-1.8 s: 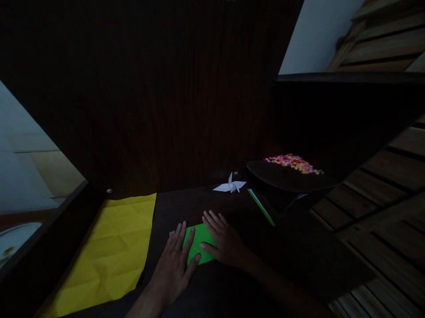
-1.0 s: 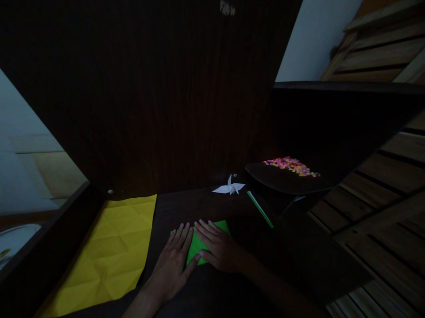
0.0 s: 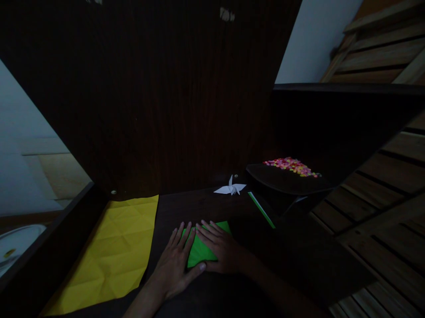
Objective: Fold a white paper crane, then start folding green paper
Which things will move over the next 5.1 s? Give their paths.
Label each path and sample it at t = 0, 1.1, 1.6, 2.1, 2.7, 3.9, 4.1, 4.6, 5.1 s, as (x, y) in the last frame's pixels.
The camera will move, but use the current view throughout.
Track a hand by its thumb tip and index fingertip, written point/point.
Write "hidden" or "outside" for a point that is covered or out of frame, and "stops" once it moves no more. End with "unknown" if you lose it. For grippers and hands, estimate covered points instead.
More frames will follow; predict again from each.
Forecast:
green origami paper: (201, 246) (200, 242) (200, 243) (200, 239) (199, 239) (199, 234) (200, 234) stops
left hand: (201, 266)/(199, 230) (188, 252)/(197, 235) (190, 257)/(200, 241) (197, 274)/(208, 264) (208, 275)/(216, 265) (199, 255)/(205, 245) (199, 253)/(204, 241) (192, 260)/(210, 239) (200, 276)/(214, 246)
right hand: (202, 270)/(195, 232) (199, 258)/(194, 244) (202, 254)/(193, 245) (208, 249)/(196, 237) (210, 243)/(197, 232) (220, 221)/(213, 214) (223, 220)/(218, 207) (229, 223)/(224, 206) (224, 224)/(223, 213)

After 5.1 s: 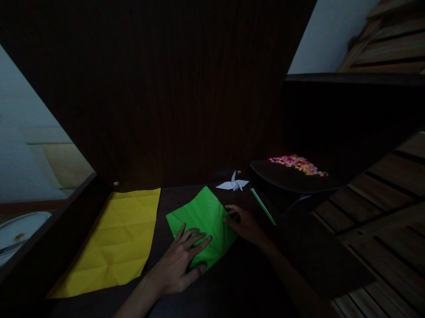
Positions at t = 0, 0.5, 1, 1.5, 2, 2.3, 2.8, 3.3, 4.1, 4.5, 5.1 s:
green origami paper: (202, 225) (202, 239) (204, 241) (202, 241) (203, 241) (203, 242) (202, 244) (203, 242) (203, 245) stops
left hand: (200, 268)/(215, 240) (202, 260)/(212, 244) (205, 263)/(212, 236) (206, 262)/(209, 231) (206, 259)/(204, 226) (205, 246)/(201, 222) (207, 247)/(198, 211) (208, 247)/(202, 215) stops
right hand: (225, 219)/(224, 208) (226, 228)/(226, 213) (218, 220)/(222, 200) (216, 223)/(209, 212) (213, 219)/(212, 208) (212, 223)/(204, 213) (214, 229)/(204, 214) (222, 222)/(216, 205) (219, 240)/(209, 235) (210, 229)/(203, 218) (204, 234)/(199, 214)

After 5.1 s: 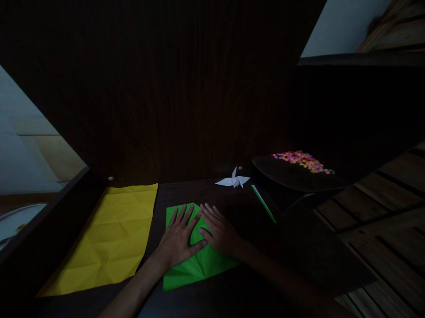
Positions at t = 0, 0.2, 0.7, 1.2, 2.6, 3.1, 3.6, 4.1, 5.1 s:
right hand: (201, 231)/(197, 211) (202, 231)/(198, 211) (201, 231)/(197, 212) (201, 231)/(197, 211) (200, 231)/(196, 213) (200, 231)/(196, 213) (197, 237)/(197, 217) (197, 242)/(197, 230) (197, 241)/(198, 233)

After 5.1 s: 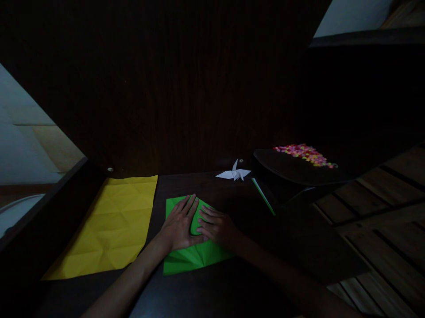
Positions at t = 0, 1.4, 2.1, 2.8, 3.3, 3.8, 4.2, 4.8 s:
right hand: (196, 232)/(197, 224) (197, 231)/(196, 226) (198, 228)/(198, 207) (195, 230)/(196, 211) (195, 230)/(196, 212) (196, 229)/(196, 216) stops

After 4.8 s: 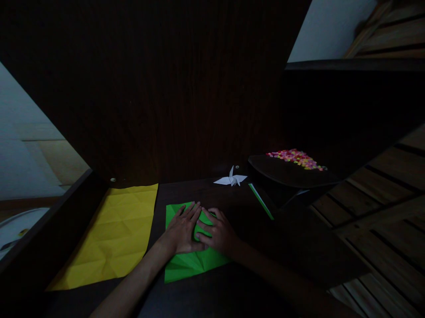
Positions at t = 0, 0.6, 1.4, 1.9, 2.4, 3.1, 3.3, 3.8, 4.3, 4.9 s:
left hand: (203, 248)/(203, 209) (206, 249)/(205, 210) (207, 246)/(205, 209) (201, 224)/(204, 210) (200, 225)/(207, 212) (198, 225)/(208, 211) (197, 225)/(208, 210) (204, 227)/(210, 213) (203, 228)/(208, 213) (195, 229)/(199, 222)
right hand: (197, 236)/(197, 225) (197, 236)/(196, 225) (201, 236)/(197, 224) (203, 240)/(199, 226) (209, 245)/(205, 225) (222, 251)/(216, 227) (226, 253)/(221, 229) (226, 243)/(221, 226) (201, 220)/(199, 204) (195, 226)/(192, 208)

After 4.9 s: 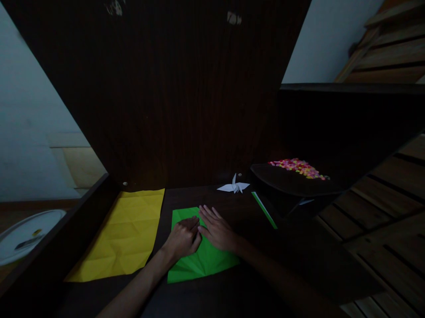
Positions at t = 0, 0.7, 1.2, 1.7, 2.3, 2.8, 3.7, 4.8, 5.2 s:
left hand: (199, 233)/(202, 226) (189, 224)/(179, 203) (191, 224)/(172, 204) (188, 223)/(172, 202) (183, 224)/(171, 203) (181, 230)/(190, 212) (201, 248)/(205, 225) stops

